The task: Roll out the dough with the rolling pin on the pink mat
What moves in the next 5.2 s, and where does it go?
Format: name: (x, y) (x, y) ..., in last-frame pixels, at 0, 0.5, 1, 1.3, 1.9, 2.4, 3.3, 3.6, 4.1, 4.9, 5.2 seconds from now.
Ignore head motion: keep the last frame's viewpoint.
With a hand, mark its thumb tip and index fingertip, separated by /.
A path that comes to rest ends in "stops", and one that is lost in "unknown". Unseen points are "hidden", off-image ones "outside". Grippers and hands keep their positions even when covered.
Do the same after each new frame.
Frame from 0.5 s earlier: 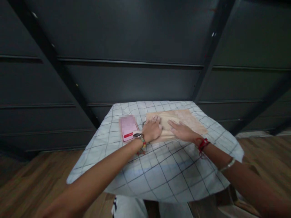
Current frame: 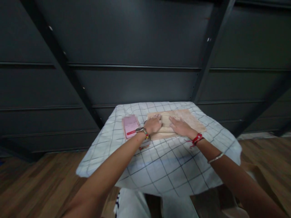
wooden rolling pin: (166, 130) (166, 132) (165, 128) (163, 129) (165, 124) (170, 123) (173, 128) (174, 128) (175, 129) (175, 126) (175, 126)
left hand: (161, 122)/(161, 117) (161, 125)/(163, 120) (159, 116)/(160, 110) (159, 119)/(161, 114) (159, 117)/(160, 111) (163, 118)/(164, 114) (166, 124)/(167, 119) (168, 125)/(168, 119) (170, 125)/(168, 120) (169, 120)/(167, 119) (170, 121)/(169, 120)
right hand: (170, 126)/(168, 119) (170, 128)/(168, 122) (170, 121)/(169, 114) (169, 125)/(167, 118) (171, 128)/(167, 122) (175, 118)/(172, 113) (178, 122)/(173, 118) (179, 122)/(174, 117) (179, 124)/(174, 118) (176, 120)/(173, 114) (176, 120)/(173, 114)

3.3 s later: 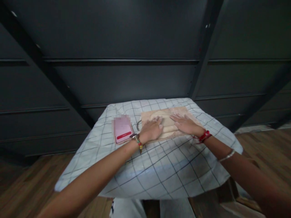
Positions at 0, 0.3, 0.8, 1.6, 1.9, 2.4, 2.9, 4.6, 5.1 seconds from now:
wooden rolling pin: (169, 128) (170, 128) (171, 130) (171, 126) (171, 126) (171, 126) (177, 130) (178, 127) (178, 126)
right hand: (175, 122)/(170, 117) (175, 122)/(170, 116) (175, 124)/(170, 117) (172, 119)/(169, 113) (173, 119)/(169, 112) (173, 119)/(169, 111) (174, 122)/(170, 114) (175, 118)/(173, 110) (175, 118)/(172, 110)

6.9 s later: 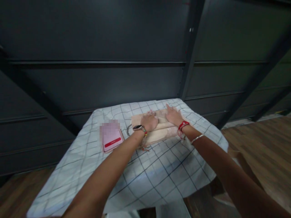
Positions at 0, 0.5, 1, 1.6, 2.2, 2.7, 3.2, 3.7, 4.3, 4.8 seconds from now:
wooden rolling pin: (164, 125) (165, 127) (162, 124) (165, 135) (148, 124) (150, 125) (151, 121) (145, 127) (151, 121) (148, 124)
left hand: (156, 117)/(155, 113) (159, 121)/(157, 116) (154, 112)/(151, 108) (163, 136)/(158, 128) (138, 122)/(138, 118) (144, 116)/(143, 116) (146, 113)/(145, 109) (142, 121)/(144, 116) (146, 110)/(147, 105) (145, 117)/(148, 111)
right hand: (167, 115)/(167, 106) (168, 119)/(167, 110) (164, 112)/(165, 104) (169, 137)/(168, 127) (157, 127)/(156, 121) (155, 129)/(156, 126) (153, 116)/(152, 112) (150, 131)/(146, 124) (156, 118)/(153, 115) (153, 123)/(150, 121)

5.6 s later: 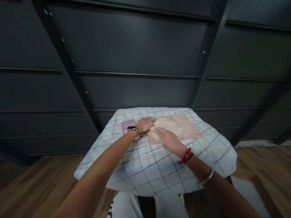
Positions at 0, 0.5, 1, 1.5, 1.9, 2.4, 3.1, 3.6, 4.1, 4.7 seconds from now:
wooden rolling pin: (154, 130) (163, 126) (166, 123) (162, 128) (161, 131) (165, 129) (164, 129) (164, 131) (163, 134) (163, 135)
right hand: (162, 137)/(156, 130) (169, 130)/(164, 125) (171, 122)/(169, 121) (166, 131)/(166, 125) (171, 138)/(163, 131) (171, 125)/(169, 122) (171, 125)/(167, 120) (170, 128)/(165, 123) (169, 131)/(164, 126) (168, 133)/(164, 128)

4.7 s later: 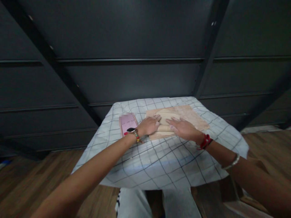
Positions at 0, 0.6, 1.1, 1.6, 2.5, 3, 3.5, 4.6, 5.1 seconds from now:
wooden rolling pin: (165, 128) (165, 128) (165, 132) (165, 130) (167, 123) (167, 122) (164, 124) (169, 123) (163, 126)
left hand: (159, 122)/(162, 118) (159, 124)/(160, 120) (160, 125)/(162, 121) (160, 124)/(161, 121) (162, 111)/(163, 108) (163, 114)/(169, 109) (161, 116)/(168, 111) (165, 115)/(173, 110) (162, 119)/(167, 113)
right hand: (171, 127)/(166, 121) (171, 128)/(167, 123) (172, 132)/(167, 126) (173, 132)/(168, 127) (174, 126)/(173, 122) (173, 124)/(170, 122) (171, 133)/(165, 124) unknown

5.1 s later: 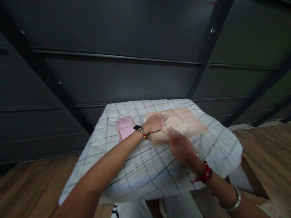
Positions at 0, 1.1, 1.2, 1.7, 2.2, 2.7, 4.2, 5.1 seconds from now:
left hand: (164, 122)/(167, 116) (163, 122)/(166, 116) (162, 123)/(165, 117) (158, 128)/(161, 121) (164, 121)/(166, 118) (164, 124)/(169, 118) (163, 126)/(168, 119) (161, 123)/(164, 116)
right hand: (172, 141)/(168, 130) (176, 130)/(171, 126) (174, 134)/(171, 129) (169, 149)/(166, 137) (179, 136)/(169, 129) (175, 139)/(172, 132) (173, 139)/(173, 133) (174, 136)/(171, 131)

